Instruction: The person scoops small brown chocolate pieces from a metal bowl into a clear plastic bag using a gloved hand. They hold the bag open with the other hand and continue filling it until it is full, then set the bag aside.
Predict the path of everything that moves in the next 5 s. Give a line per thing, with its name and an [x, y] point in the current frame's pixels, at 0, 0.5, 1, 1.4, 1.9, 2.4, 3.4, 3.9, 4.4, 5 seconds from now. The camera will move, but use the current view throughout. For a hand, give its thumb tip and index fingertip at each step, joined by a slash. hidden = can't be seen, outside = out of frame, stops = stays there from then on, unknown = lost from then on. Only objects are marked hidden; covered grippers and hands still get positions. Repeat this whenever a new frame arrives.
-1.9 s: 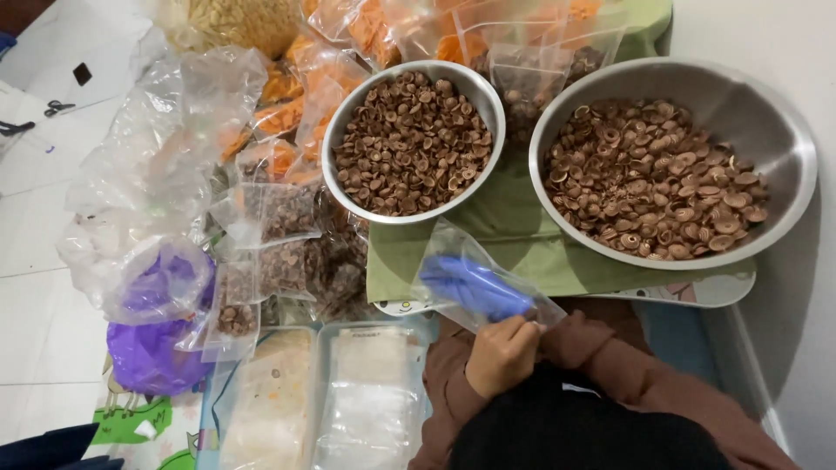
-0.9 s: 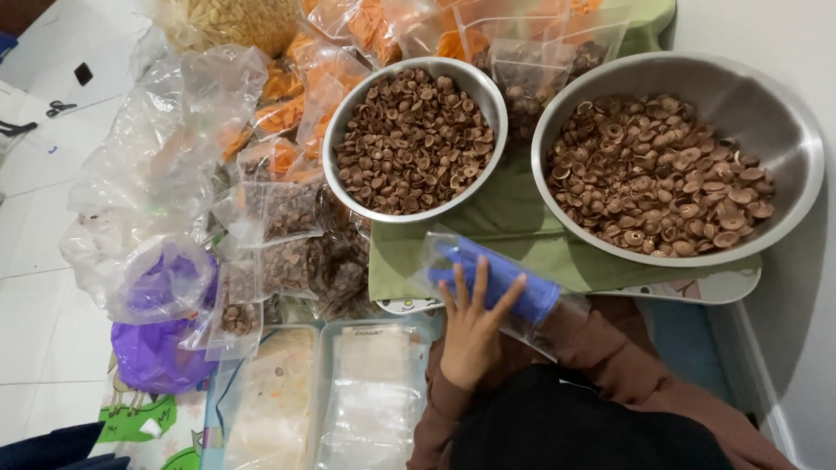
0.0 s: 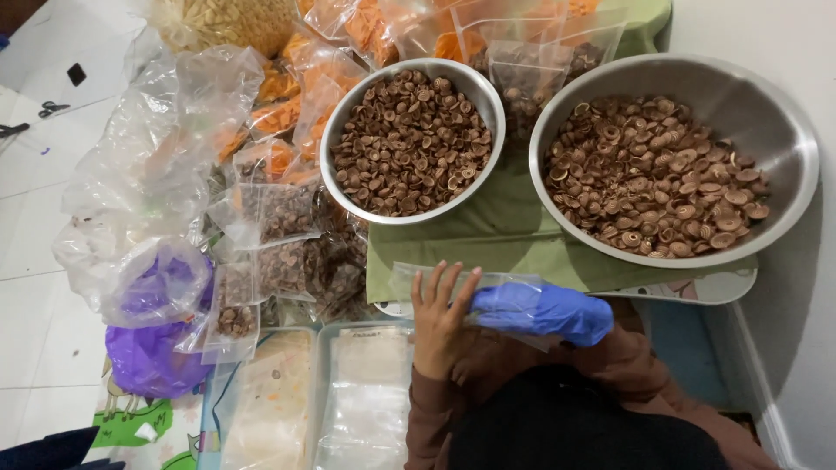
clear plastic zip bag: [473, 300] [471, 287] [480, 282] [488, 223] [499, 214] [503, 212] [506, 211] [507, 208] [515, 204] [520, 206]
handful of chocolate pieces: hidden hidden hidden hidden hidden hidden [579, 138] [601, 128] [615, 110] [614, 113]
left hand: [475, 312]/[482, 269] [460, 299]/[459, 266] [473, 294]/[476, 257] [481, 259]/[463, 201] [498, 250]/[478, 194] [501, 249]/[480, 193] [501, 245]/[478, 191] [502, 243]/[478, 191] [513, 237]/[487, 189] [520, 238]/[492, 191]
right hand: [506, 309]/[485, 302] [594, 213]/[575, 179] [566, 220]/[557, 157] [562, 216]/[557, 154] [573, 206]/[551, 156] [576, 208]/[558, 165] [565, 168]/[572, 133] [588, 88]/[580, 104] [612, 84]/[598, 90] [625, 75]/[603, 82]

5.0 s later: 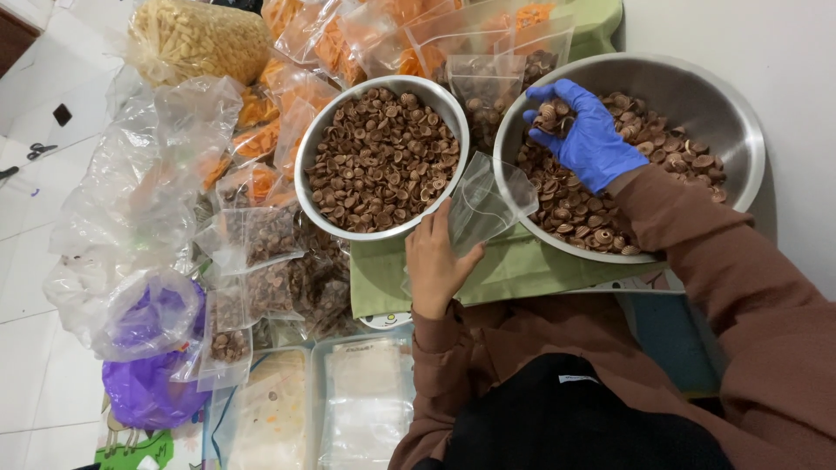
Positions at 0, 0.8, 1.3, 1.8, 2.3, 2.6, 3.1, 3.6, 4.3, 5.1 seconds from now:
clear plastic zip bag: [477, 213] [480, 211] [479, 212] [476, 211] [493, 205] [510, 211] [489, 210] [461, 218] [446, 218] [422, 244]
large steel bowl of chocolate pieces: [628, 158] [628, 158] [628, 158] [628, 158] [628, 158] [628, 158] [628, 158] [628, 158] [622, 160] [578, 234]
handful of chocolate pieces: [553, 117] [526, 142] [512, 170] hidden hidden hidden hidden hidden hidden hidden
left hand: [480, 244]/[448, 201] [484, 247]/[449, 201] [486, 245]/[451, 201] [480, 246]/[445, 199] [490, 249]/[456, 200] [500, 257]/[471, 205] [484, 254]/[450, 206] [465, 254]/[426, 210] [454, 255]/[414, 209] [426, 279]/[392, 229]
right hand: [558, 82]/[539, 89] [524, 102]/[510, 110] [506, 129]/[489, 133] [509, 159]/[488, 142] [492, 253]/[493, 238] [487, 241]/[488, 232] [483, 225]/[485, 224] [488, 259]/[480, 254] [558, 258]/[552, 235] [516, 327]/[504, 314]

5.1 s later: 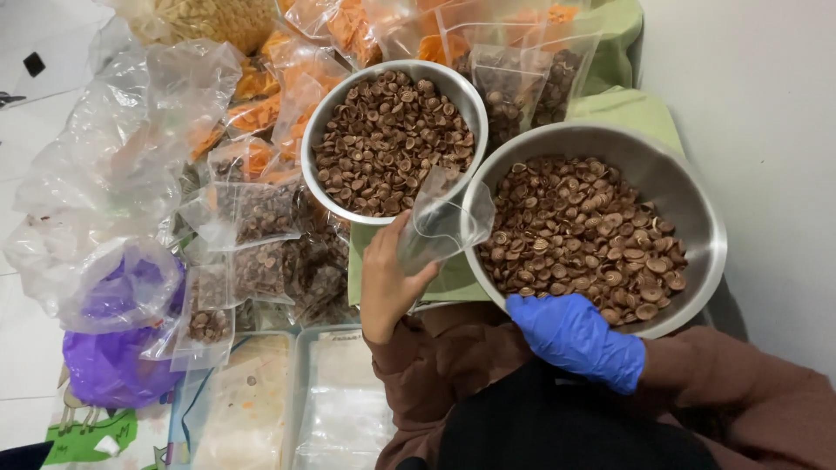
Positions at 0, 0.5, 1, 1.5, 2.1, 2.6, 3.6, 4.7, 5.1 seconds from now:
clear plastic zip bag: [439, 228] [452, 234] [456, 231] [464, 232] [464, 229] [459, 218] [461, 218] [493, 215] [507, 200]
large steel bowl of chocolate pieces: [593, 232] [606, 218] stops
handful of chocolate pieces: hidden hidden hidden hidden hidden hidden [519, 218] [561, 133] [591, 122]
left hand: [439, 265]/[410, 211] [444, 276]/[426, 214] [453, 273]/[431, 209] [460, 274]/[438, 209] [461, 270]/[438, 207] [459, 258]/[430, 197] [456, 261]/[430, 199] [489, 253]/[464, 187] [506, 237]/[482, 174]
right hand: [521, 321]/[510, 308] [508, 237]/[505, 185] [526, 194]/[529, 150] [534, 197]/[533, 147] [519, 224]/[529, 159] [523, 237]/[522, 176] [512, 244]/[500, 202] [575, 96]/[548, 104] [605, 85]/[572, 92]

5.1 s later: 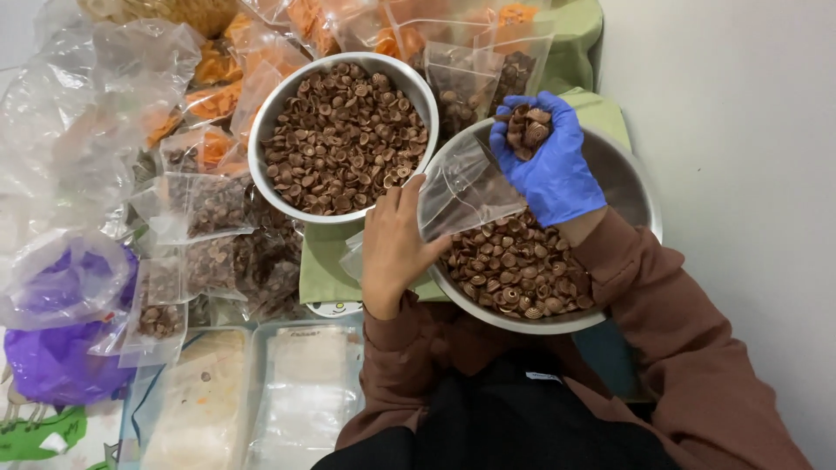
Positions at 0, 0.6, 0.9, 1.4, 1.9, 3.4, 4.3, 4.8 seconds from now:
clear plastic zip bag: [447, 204] [435, 205] [432, 204] stops
handful of chocolate pieces: [526, 129] [502, 146] [487, 156] [483, 162] [467, 180] [430, 217] stops
left hand: [446, 241]/[422, 177] [437, 244]/[412, 181] [436, 242]/[411, 181] [433, 241]/[409, 182] stops
right hand: [539, 93]/[509, 98] [505, 106]/[488, 115] [492, 121]/[478, 131] [493, 126]/[481, 140] [487, 136]/[475, 149] [485, 127]/[444, 115] [452, 231]/[454, 196] [444, 280]/[428, 213]

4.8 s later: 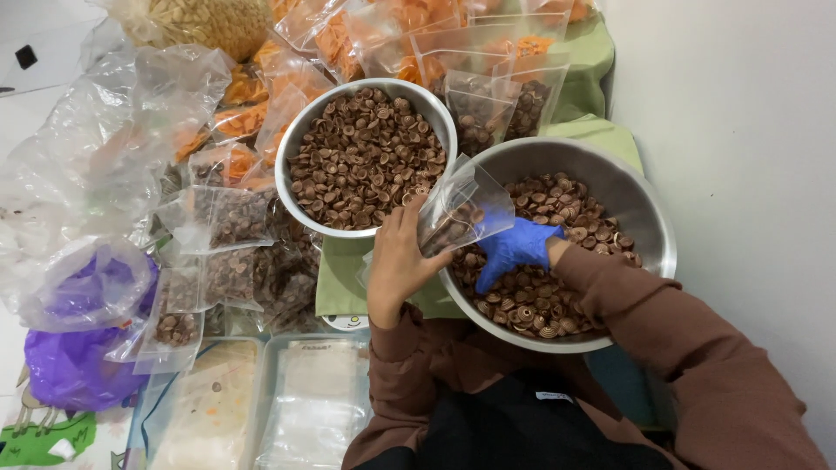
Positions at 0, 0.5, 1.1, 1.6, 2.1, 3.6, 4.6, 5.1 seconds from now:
clear plastic zip bag: [447, 219] [448, 221] [448, 217] [446, 218] [444, 218] [450, 212] [426, 217] [432, 213]
left hand: [451, 256]/[425, 197] [451, 255]/[425, 195] [451, 255]/[425, 194] [451, 257]/[423, 194] [450, 252]/[419, 192] [451, 247]/[424, 187] [436, 248]/[404, 191] [442, 252]/[407, 194]
right hand: [461, 294]/[446, 229] [461, 287]/[464, 239] [469, 272]/[471, 241] [463, 233]/[457, 217] [473, 185]/[468, 177] [547, 134]/[495, 168] [455, 208]/[451, 191] [447, 276]/[444, 231]

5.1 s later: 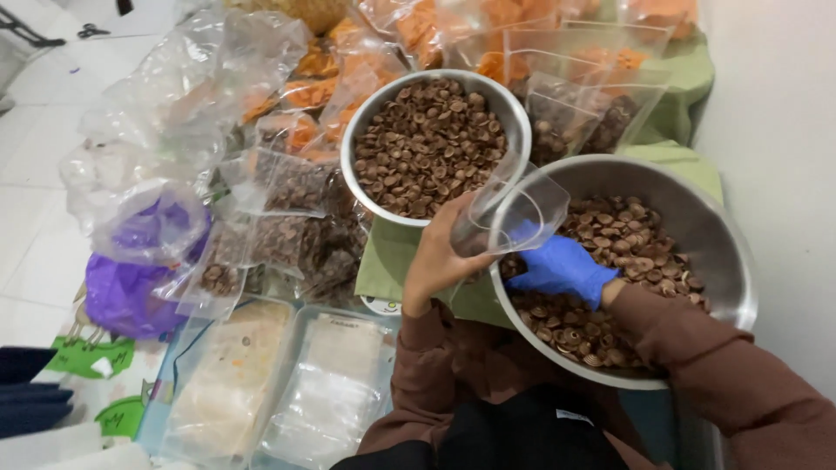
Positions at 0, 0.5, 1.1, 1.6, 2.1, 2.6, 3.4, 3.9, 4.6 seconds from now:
clear plastic zip bag: [503, 219] [504, 217] [504, 222] [507, 220] [518, 237] [519, 237] [515, 238] stops
handful of chocolate pieces: [513, 266] [514, 262] [541, 229] [577, 185] [620, 177] [601, 198] [565, 214] [528, 241] [521, 245]
left hand: [506, 260]/[481, 196] [507, 259]/[484, 195] [507, 261]/[482, 197] [502, 261]/[485, 198] [516, 269]/[502, 206] stops
right hand: [498, 285]/[502, 238] [503, 280]/[512, 245] [508, 255]/[511, 227] [578, 174]/[565, 165] [657, 132]/[617, 143] [638, 149]/[605, 175] [614, 179]/[577, 205] [605, 191]/[578, 225] [589, 197]/[561, 216]

